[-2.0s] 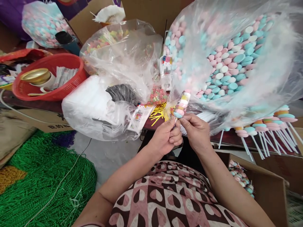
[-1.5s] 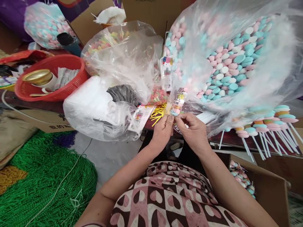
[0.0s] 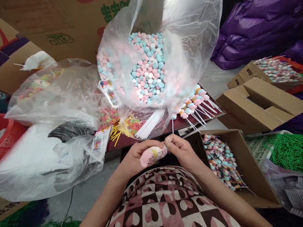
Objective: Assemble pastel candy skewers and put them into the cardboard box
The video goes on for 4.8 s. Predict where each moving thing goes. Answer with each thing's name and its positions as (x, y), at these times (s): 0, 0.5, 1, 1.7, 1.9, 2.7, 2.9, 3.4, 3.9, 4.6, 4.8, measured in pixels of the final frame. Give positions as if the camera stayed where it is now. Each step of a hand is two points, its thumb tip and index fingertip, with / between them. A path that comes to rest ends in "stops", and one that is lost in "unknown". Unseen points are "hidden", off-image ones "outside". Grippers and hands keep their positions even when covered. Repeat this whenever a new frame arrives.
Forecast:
clear printed candy wrapper: (98, 143) (98, 143) (98, 143) (101, 141) (98, 137) (152, 145) (153, 145) (159, 141) (166, 138) (159, 129) (157, 128)
left hand: (162, 158)/(163, 149) (157, 133)/(161, 131) (111, 134)/(114, 138) (94, 134)/(99, 138) (106, 139)/(110, 134) (149, 140)/(149, 148) (151, 139)/(147, 149) (154, 136)/(154, 144) (160, 133)/(159, 140) (148, 126)/(155, 135) (147, 126)/(153, 135)

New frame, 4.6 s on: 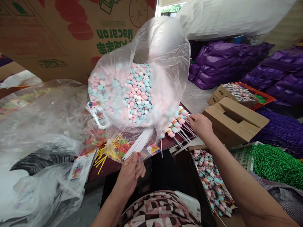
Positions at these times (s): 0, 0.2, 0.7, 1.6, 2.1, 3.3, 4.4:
clear printed candy wrapper: (148, 152) (146, 151) (140, 150) (139, 163) (142, 164) (144, 169) (135, 168)
pastel candy skewer: (184, 112) (186, 110) (194, 135) (171, 161) (171, 158) hidden (152, 166)
left hand: (136, 150)/(144, 158) (135, 150)/(142, 159) (130, 148)/(138, 156) (126, 158)/(137, 165) (129, 159)/(141, 163) (136, 160)/(146, 163) (130, 159)/(136, 159)
right hand: (188, 117)/(187, 118) (193, 114)/(190, 115) (205, 146)/(203, 144) (188, 164)/(184, 160) (188, 160)/(186, 157) unknown

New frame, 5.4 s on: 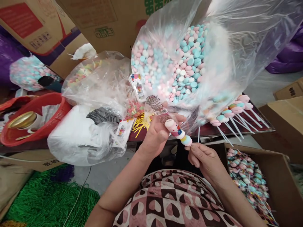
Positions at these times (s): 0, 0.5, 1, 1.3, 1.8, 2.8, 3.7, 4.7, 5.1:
clear printed candy wrapper: (163, 115) (159, 114) (152, 120) (158, 128) (153, 118) (160, 123) (166, 119) (173, 119) (167, 119)
pastel candy skewer: (179, 133) (174, 128) (171, 133) (169, 134) (171, 134) (163, 125) (168, 121) (172, 118) (167, 119)
left hand: (166, 127)/(172, 108) (172, 118)/(174, 117) (159, 117)/(165, 116) (154, 115)/(158, 117) (162, 115)/(167, 119) (170, 126)/(171, 121) (179, 137)/(183, 128) (175, 131)/(175, 136) (180, 128)/(181, 121)
right hand: (190, 145)/(185, 149) (183, 145)/(179, 141) (185, 148)/(185, 142) (185, 146)/(183, 146) (182, 146)/(180, 147) (180, 145)/(174, 144) (180, 142)/(177, 147) (183, 142)/(178, 129) (179, 145)/(174, 133)

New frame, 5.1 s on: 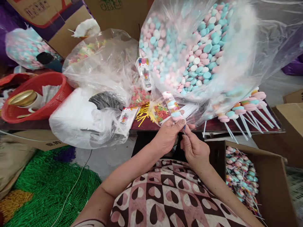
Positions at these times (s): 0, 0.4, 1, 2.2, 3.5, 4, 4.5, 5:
clear printed candy wrapper: (174, 110) (172, 108) (200, 123) (116, 100) hidden hidden (144, 102) (158, 105)
pastel candy skewer: (174, 110) (172, 108) (196, 125) (118, 104) hidden hidden (144, 104) (157, 109)
gold twist tie: hidden hidden hidden (145, 112) (137, 114) (146, 117) (146, 119) (152, 124)
left hand: (191, 118)/(190, 113) (186, 122)/(184, 130) (188, 134)/(181, 137) (121, 112)/(127, 118) unknown
right hand: (184, 137)/(179, 125) (192, 134)/(185, 137) (185, 126)/(190, 119) (148, 110)/(150, 112) (141, 114)/(140, 114) (149, 116)/(146, 115) (146, 116)/(149, 119) (150, 124)/(149, 122)

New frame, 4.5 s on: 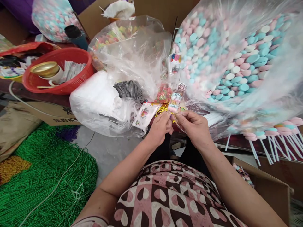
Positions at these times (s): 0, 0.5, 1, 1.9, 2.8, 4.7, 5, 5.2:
clear printed candy wrapper: (177, 99) (197, 106) (191, 103) (182, 110) (214, 119) hidden hidden hidden
pastel candy skewer: (176, 102) (194, 110) (189, 105) (182, 110) (214, 119) hidden hidden hidden
gold twist tie: (174, 117) (184, 125) (182, 117) (184, 124) (210, 136) hidden hidden hidden
clear printed candy wrapper: hidden hidden (145, 113) (145, 113) (145, 113) (145, 113) (148, 108) (159, 115)
left hand: (172, 109)/(173, 119) (182, 121)/(182, 133) (183, 114)/(179, 124) (163, 101)/(181, 112) (211, 132)/(204, 107) (144, 104)/(142, 108) (147, 103)/(142, 107) unknown
right hand: (175, 114)/(176, 118) (185, 124)/(179, 121) (184, 118)/(182, 121) (190, 120)/(189, 122) (216, 139)/(211, 141) (250, 171)/(248, 166) (230, 163)/(222, 159) (234, 163)/(223, 158)

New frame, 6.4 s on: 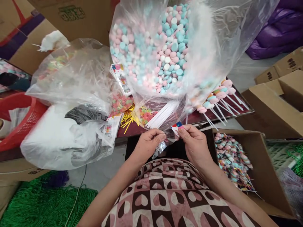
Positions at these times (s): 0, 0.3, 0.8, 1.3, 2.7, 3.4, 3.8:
clear printed candy wrapper: (169, 136) (170, 137) (173, 137) (180, 129) (164, 114) (162, 121) (169, 129)
pastel candy skewer: hidden hidden hidden (234, 76) (242, 76) (196, 124) (186, 130)
left hand: (166, 134)/(164, 139) (167, 134)/(163, 141) (171, 136)/(164, 142) (171, 127)/(167, 134) (152, 112)/(154, 125) (150, 116)/(153, 129) (157, 120)/(157, 131)
right hand: (179, 128)/(178, 132) (175, 131)/(176, 134) (177, 131)/(176, 133) (181, 124)/(180, 130) (257, 96)/(247, 97) (223, 135)/(216, 132) (216, 139)/(212, 135)

